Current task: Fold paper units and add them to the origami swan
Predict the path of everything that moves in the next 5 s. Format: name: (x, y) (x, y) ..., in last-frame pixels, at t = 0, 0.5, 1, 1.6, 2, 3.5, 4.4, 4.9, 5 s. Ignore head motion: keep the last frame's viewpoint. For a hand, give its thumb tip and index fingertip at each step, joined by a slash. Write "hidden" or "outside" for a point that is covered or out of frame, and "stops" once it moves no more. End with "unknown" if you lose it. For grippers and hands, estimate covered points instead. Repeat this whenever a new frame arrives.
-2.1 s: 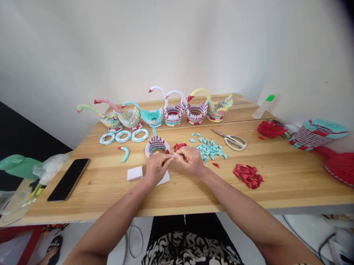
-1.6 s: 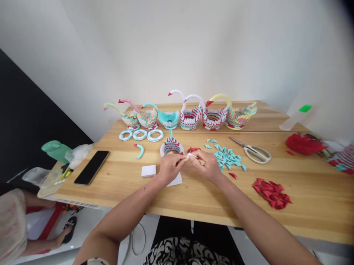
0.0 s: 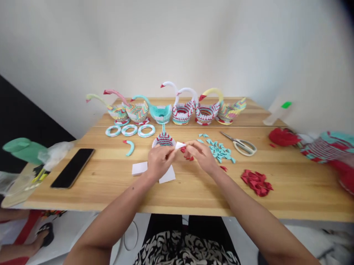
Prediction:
left hand: (177, 149)/(177, 151) (182, 153)/(179, 161) (182, 153)/(180, 162) (180, 153)/(180, 160) (180, 153)/(180, 157) (181, 153)/(181, 149) (180, 152)/(181, 153) stops
right hand: (187, 146)/(183, 149) (186, 151)/(185, 154) (186, 150)/(187, 155) (186, 149)/(184, 149) (183, 151)/(181, 149) stops

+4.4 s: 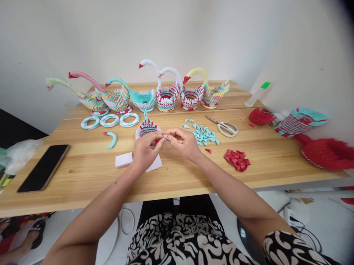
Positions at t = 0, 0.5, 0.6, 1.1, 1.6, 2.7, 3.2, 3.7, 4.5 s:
left hand: (163, 139)/(165, 140) (164, 139)/(164, 141) (164, 140)/(165, 141) (162, 139)/(163, 141) (165, 142)/(169, 135) (162, 139)/(162, 130) (161, 137)/(160, 128) (163, 141)/(164, 129) (165, 141)/(165, 129)
right hand: (168, 137)/(163, 135) (168, 137)/(163, 135) (168, 138)/(163, 135) (167, 139)/(161, 135) (167, 137)/(166, 137) (164, 139)/(161, 136) (168, 136)/(164, 133) (168, 138)/(167, 142) (168, 135)/(167, 134)

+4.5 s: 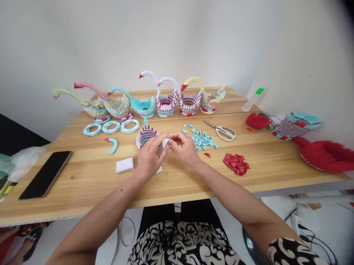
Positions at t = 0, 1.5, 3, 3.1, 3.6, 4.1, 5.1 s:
left hand: (164, 146)/(164, 134) (158, 143)/(159, 146) (163, 144)/(162, 141) (164, 143)/(162, 145) stops
right hand: (168, 140)/(166, 139) (161, 147)/(159, 139) (164, 143)/(163, 143) (165, 142)/(163, 142) (165, 140)/(165, 141) stops

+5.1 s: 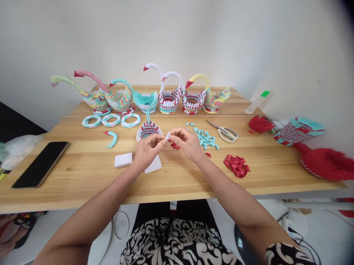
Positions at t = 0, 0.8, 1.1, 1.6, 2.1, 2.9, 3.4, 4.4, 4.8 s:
right hand: (169, 137)/(169, 136) (171, 137)/(166, 134) (169, 140)/(168, 139) (169, 140)/(168, 140) (171, 141)/(168, 143) (169, 139)/(168, 141) (165, 142)/(165, 140) (169, 138)/(168, 137) (169, 137)/(168, 137)

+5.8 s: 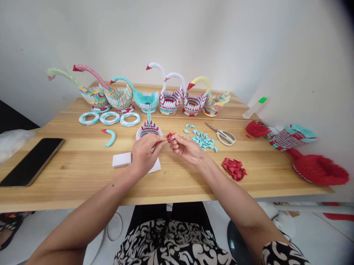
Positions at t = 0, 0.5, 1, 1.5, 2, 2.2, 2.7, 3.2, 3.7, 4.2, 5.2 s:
left hand: (166, 142)/(167, 142) (169, 144)/(177, 137) (170, 146)/(177, 137) (168, 144)/(172, 142) (167, 143)/(170, 144) (166, 142)/(169, 143) (165, 140)/(166, 141) (164, 141)/(166, 144) (165, 143)/(168, 145) (163, 142)/(168, 144) (151, 141)/(146, 120)

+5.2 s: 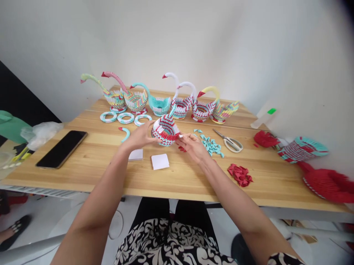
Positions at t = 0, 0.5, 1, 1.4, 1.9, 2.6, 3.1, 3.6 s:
small white folded paper unit: (181, 136) (188, 131) (182, 129) (180, 130) (175, 129) (165, 124) hidden hidden
unfinished red, white and teal origami swan body: (165, 130) (168, 127) (168, 128) (168, 128) (168, 129) (160, 120) (153, 135) (153, 134)
left hand: (164, 140)/(160, 122) (165, 130)/(159, 113) (170, 134)/(163, 115) (170, 136)/(164, 115) (170, 135)/(163, 115) (163, 128)/(152, 111) (154, 148)/(150, 125) (154, 139)/(154, 139)
right hand: (183, 137)/(183, 139) (194, 131)/(194, 135) (185, 127)/(185, 130) (183, 128)/(183, 131) (176, 129)/(180, 133) (165, 125)/(167, 126) (156, 140)/(157, 140) (154, 142)/(156, 142)

